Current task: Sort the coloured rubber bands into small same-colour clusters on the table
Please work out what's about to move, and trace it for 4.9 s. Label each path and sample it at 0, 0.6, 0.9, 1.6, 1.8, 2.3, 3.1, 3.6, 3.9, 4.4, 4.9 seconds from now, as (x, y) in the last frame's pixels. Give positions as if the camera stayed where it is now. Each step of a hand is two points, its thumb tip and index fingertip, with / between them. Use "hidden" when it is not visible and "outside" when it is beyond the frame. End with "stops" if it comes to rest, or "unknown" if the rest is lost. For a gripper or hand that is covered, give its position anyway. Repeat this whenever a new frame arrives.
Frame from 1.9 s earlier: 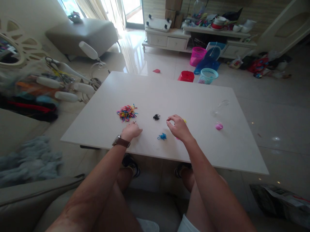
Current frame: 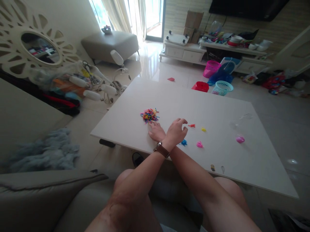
pink rubber band: hidden (149, 123) (164, 129) (199, 143) (201, 143) (201, 143) hidden hidden hidden hidden hidden
left hand: (184, 127)/(189, 125) (185, 127)/(189, 125) (182, 124)/(187, 122) (196, 134)/(204, 136) (201, 141)/(210, 147) (201, 140)/(205, 148) (183, 123)/(187, 128) (184, 122)/(188, 127) (192, 136)/(197, 142) (196, 142)/(202, 149) (177, 133)/(181, 137)
right hand: (148, 131)/(148, 125) (151, 127)/(148, 123) (175, 129)/(172, 129) (199, 144)/(197, 142) (200, 144)/(198, 143) (202, 144)/(199, 142) (190, 132)/(187, 130) (192, 135)/(189, 132) (192, 144)/(191, 142) (194, 148)/(191, 146) (192, 146)/(190, 145)

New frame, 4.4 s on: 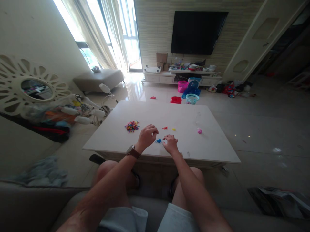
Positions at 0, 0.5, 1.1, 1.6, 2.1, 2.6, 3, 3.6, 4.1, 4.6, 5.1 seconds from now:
blue rubber band: hidden hidden hidden hidden hidden hidden (133, 138) (160, 140) (159, 140) hidden hidden
left hand: (154, 132)/(158, 135) (145, 131)/(149, 133) (131, 127)/(133, 125) (120, 124)/(121, 121) (126, 131)/(125, 131) (136, 139)/(133, 133) (133, 138)/(130, 135) (161, 143)/(162, 138) (169, 147)/(172, 141) (165, 152)/(167, 148) (162, 146)/(163, 141)
right hand: (164, 142)/(162, 141) (163, 141)/(162, 141) (167, 147)/(166, 147) (163, 137)/(161, 136) (160, 136)/(158, 137) (160, 134)/(159, 135) (165, 131)/(163, 132) (172, 127)/(171, 128) (172, 127)/(171, 128) (169, 129)/(168, 130) (166, 132)/(165, 132)

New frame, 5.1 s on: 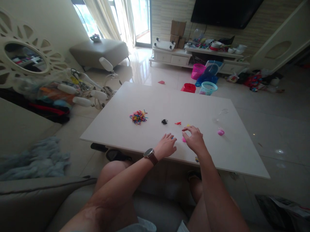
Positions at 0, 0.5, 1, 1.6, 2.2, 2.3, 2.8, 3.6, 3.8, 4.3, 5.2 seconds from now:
blue rubber band: hidden hidden hidden hidden hidden hidden hidden (138, 122) (140, 121) (151, 127) (171, 136)
left hand: (176, 148)/(177, 142) (169, 136)/(172, 129) (171, 137)/(175, 133) (173, 137)/(176, 135) (168, 138)/(174, 137) (168, 137)/(174, 136) (165, 131)/(170, 131) (165, 131)/(170, 132) (165, 131)/(170, 132) (159, 126)/(165, 126) (157, 124)/(161, 124)
right hand: (184, 132)/(182, 132) (173, 137)/(172, 134) (173, 138)/(171, 133) (174, 139)/(171, 135) (154, 137)/(151, 131) (147, 135)/(145, 128) (139, 129)/(139, 124) (138, 124)/(137, 123) (139, 122)/(138, 122) unknown

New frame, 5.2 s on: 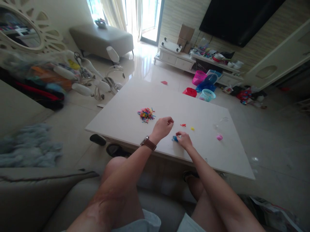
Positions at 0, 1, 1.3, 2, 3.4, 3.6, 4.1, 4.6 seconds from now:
blue rubber band: hidden hidden (143, 122) (165, 130) (174, 138) stops
left hand: (171, 124)/(174, 124) (143, 124)/(141, 124) (144, 127)/(142, 127) (166, 132)/(165, 131) (173, 146)/(174, 142) stops
right hand: (178, 137)/(175, 135) (189, 133)/(187, 133) (193, 134)/(190, 133) (191, 134)/(188, 134) (187, 134)/(185, 134) stops

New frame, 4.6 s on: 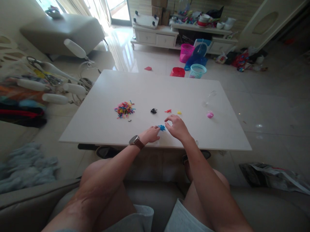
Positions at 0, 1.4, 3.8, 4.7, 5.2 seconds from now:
left hand: (159, 137)/(160, 132) (158, 137)/(160, 134) (143, 124)/(142, 124) unknown
right hand: (166, 122)/(164, 123) (165, 124)/(163, 124) (153, 118)/(152, 112) unknown

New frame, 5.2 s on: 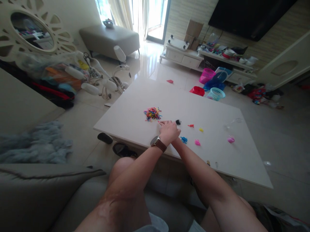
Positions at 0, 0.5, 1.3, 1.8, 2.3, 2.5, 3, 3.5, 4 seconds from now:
red-orange rubber band: hidden hidden (179, 125) (191, 127) (193, 127) hidden hidden hidden hidden
pink rubber band: hidden hidden (176, 124) (176, 125) (182, 129) (186, 135) (197, 138) (200, 142) hidden

